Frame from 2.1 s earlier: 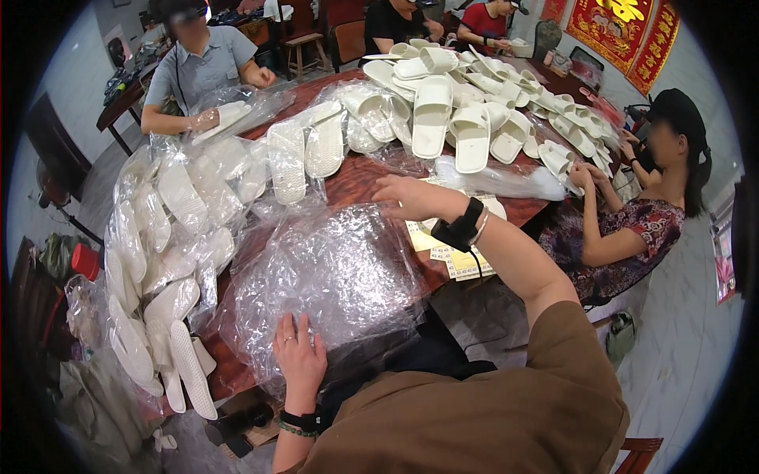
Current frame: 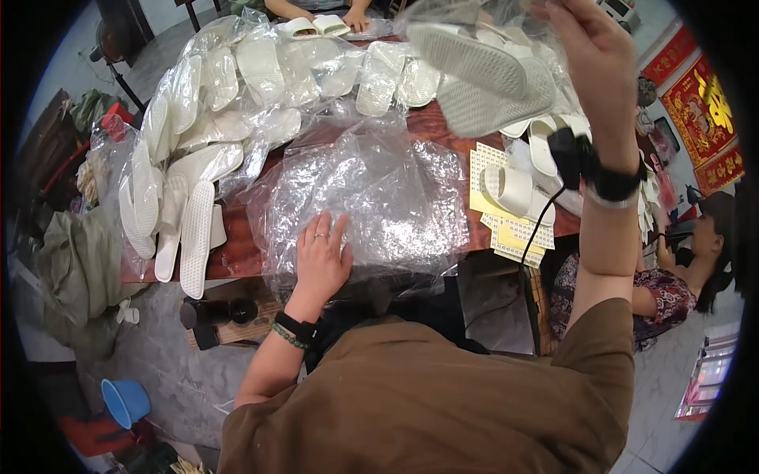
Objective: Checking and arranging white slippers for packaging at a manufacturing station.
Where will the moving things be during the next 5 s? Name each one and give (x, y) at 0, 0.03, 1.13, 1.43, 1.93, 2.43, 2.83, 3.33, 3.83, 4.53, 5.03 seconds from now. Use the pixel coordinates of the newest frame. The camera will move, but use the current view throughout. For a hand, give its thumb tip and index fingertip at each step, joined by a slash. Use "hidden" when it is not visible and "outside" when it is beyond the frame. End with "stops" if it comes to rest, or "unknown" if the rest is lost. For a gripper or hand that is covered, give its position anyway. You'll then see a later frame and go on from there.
pair of white slippers: (486, 78) (488, 74) (386, 200) (386, 203) (392, 200) (391, 196) (391, 194) (385, 194) (374, 202) (364, 198) (351, 213)
clear plastic bag: (483, 62) (484, 58) (383, 225) (385, 229) (388, 224) (390, 216) (388, 215) (387, 215) (377, 222) (367, 218) (354, 225)
left hand: (345, 248)/(340, 217) (348, 247)/(340, 213) (327, 204)/(297, 181) (326, 209)/(296, 183) (343, 215)/(312, 179) (354, 230)/(323, 195) (350, 224)/(314, 189) (337, 219)/(306, 189) (324, 204)/(308, 184) (324, 201)/(299, 180) (308, 194)/(291, 184)
right hand: (547, 15)/outside (543, 28)/outside (392, 281)/(386, 243) (414, 306)/(409, 265) (391, 262)/(399, 220) (402, 250)/(407, 214) (399, 237)/(409, 203) (398, 228)/(398, 192) (388, 227)/(383, 193) (355, 215)/(363, 190) (351, 245)/(352, 216)

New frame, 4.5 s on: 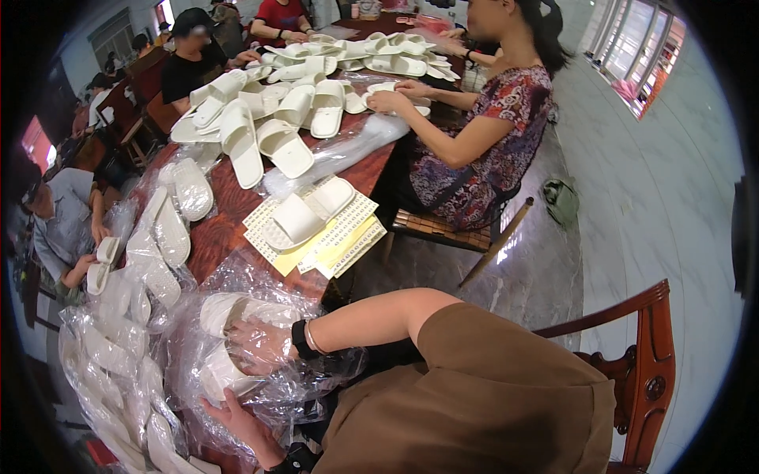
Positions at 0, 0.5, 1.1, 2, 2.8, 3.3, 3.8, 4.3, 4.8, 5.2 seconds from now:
pair of white slippers: (247, 344) (250, 365) (270, 367) (306, 358) (291, 341) (278, 375) (292, 373) (293, 371) (298, 362) (293, 371)
clear plastic bag: (263, 353) (262, 368) (271, 366) (305, 358) (261, 335) (256, 381) (255, 372) (257, 362) (253, 354) (248, 353)
left hand: (222, 392)/(201, 395) (213, 399)/(203, 399) (208, 406)/(203, 394) (214, 372)/(195, 370) (200, 326)/(217, 321) (213, 398)/(221, 402) (243, 359)/(214, 335) (245, 355)/(217, 335) (236, 351)/(214, 337) (258, 321)/(253, 299)
right hand: (250, 368)/(233, 350) (269, 391)/(248, 373) (293, 382)/(283, 373) (339, 364)/(307, 367) (319, 340)/(290, 338) (297, 378)/(288, 378) (311, 375)/(309, 372) (313, 372)/(305, 376) (319, 362)/(313, 362) (318, 371)/(311, 373)

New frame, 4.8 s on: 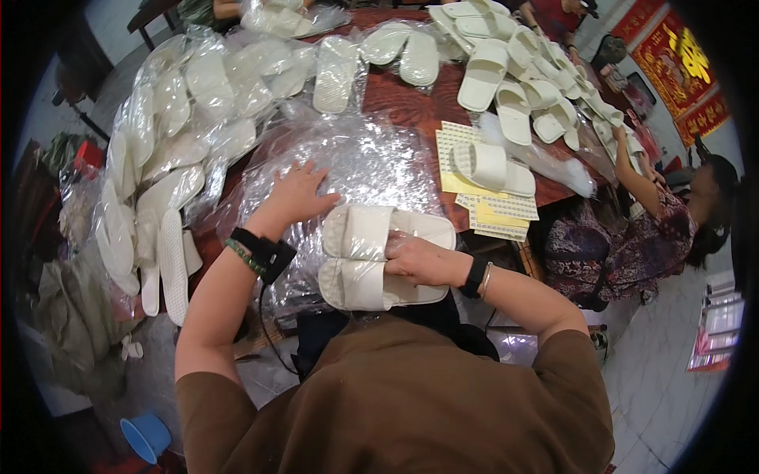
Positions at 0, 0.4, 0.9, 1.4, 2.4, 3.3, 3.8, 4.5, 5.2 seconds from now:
pair of white slippers: (379, 257) (371, 259) (467, 244) (372, 224) (342, 224) stops
clear plastic bag: (350, 213) (346, 209) (335, 217) stops
left hand: (338, 197)/(327, 168) (383, 196)/(396, 178) (364, 183)/(377, 154) (321, 149)/(326, 127) (320, 245)/(321, 212) (361, 290)/(366, 267) unknown
right hand: (396, 274)/(392, 269) (390, 280)/(383, 276) (493, 254)/(472, 243) (389, 228)/(386, 229) (373, 263)/(364, 232) (377, 242)/(380, 235) (382, 243)/(385, 240) (383, 266)/(390, 262) (366, 260)/(365, 233)

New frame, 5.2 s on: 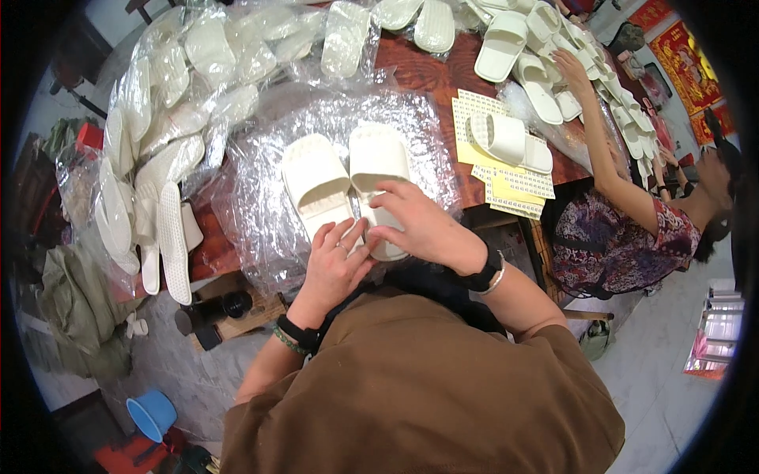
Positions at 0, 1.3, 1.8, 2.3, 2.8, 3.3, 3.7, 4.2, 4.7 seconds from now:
pair of white slippers: (352, 190) (527, 53) (538, 84) stops
pair of white slippers: (417, 19) (417, 19) (417, 19) (412, 11) (448, 73) (334, 196) (335, 195) (344, 194) (338, 185)
clear plastic bag: (415, 23) (415, 23) (415, 23) (416, 5) (442, 36) (332, 191) (333, 198) (339, 201) (332, 199)
left hand: (367, 263)/(372, 241) (330, 244)/(321, 226) (327, 254)/(318, 236) (331, 248)/(322, 231) (329, 244)/(316, 224) (280, 222)/(261, 204) (324, 231)/(255, 198) (294, 216)/(244, 200) (291, 208)/(238, 191)
right hand: (375, 232)/(374, 203) (526, 55)/(534, 52) (422, 46)/(457, 38) outside outside (337, 94)/(333, 83) (388, 270)/(370, 257) (417, 280)/(396, 263) (396, 275)/(377, 235)

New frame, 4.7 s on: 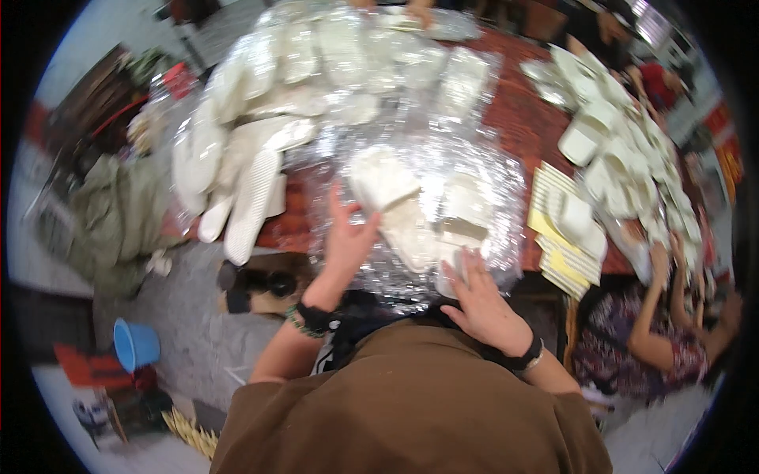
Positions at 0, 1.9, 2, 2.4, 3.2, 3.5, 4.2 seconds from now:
pair of white slippers: (425, 213) (424, 201) (424, 200) (414, 190) (414, 195) (435, 245) (634, 262)
clear plastic bag: (421, 223) (421, 221) (420, 219) (421, 205) (420, 201) (416, 202) (428, 213)
left hand: (382, 216)/(338, 182) (391, 202)/(385, 200) (389, 203)/(386, 202) (390, 185)/(382, 172) (372, 177)/(395, 176) (364, 178)/(378, 171) (380, 181)/(381, 167)
right hand: (449, 309)/(447, 268) (428, 247)/(426, 206) (426, 245)/(424, 205) (418, 246)/(421, 196) (411, 231)/(422, 203) (432, 278)/(435, 249) (627, 297)/(595, 275)

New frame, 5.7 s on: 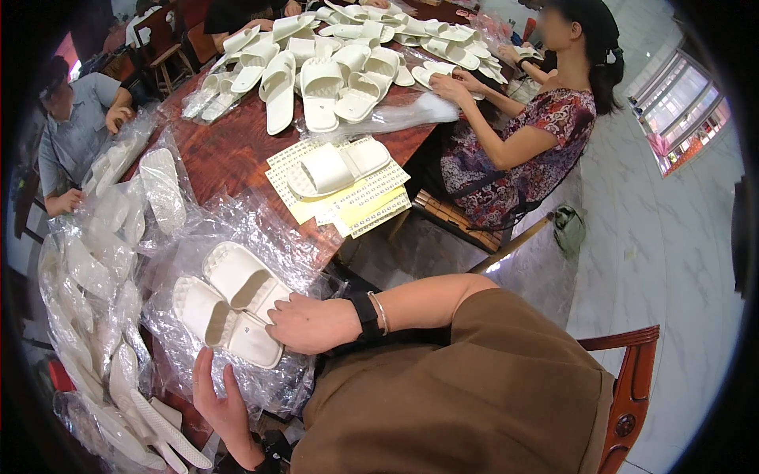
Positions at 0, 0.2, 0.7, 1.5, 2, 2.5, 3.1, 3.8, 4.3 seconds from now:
left hand: (231, 375)/(207, 350) (269, 370)/(259, 351) (295, 365)/(286, 349) (298, 358)/(292, 340) (300, 357)/(296, 336) (299, 357)/(295, 335) (300, 358)/(296, 336) (303, 357)/(299, 339) (285, 377)/(277, 369)
right hand: (292, 343)/(292, 334) (288, 345)/(291, 338) (298, 312)/(289, 304) (306, 315)/(304, 309) (307, 317)/(305, 311) (281, 300)/(281, 292) (275, 295)/(275, 286) (279, 310)/(274, 297) (262, 327)/(234, 310)

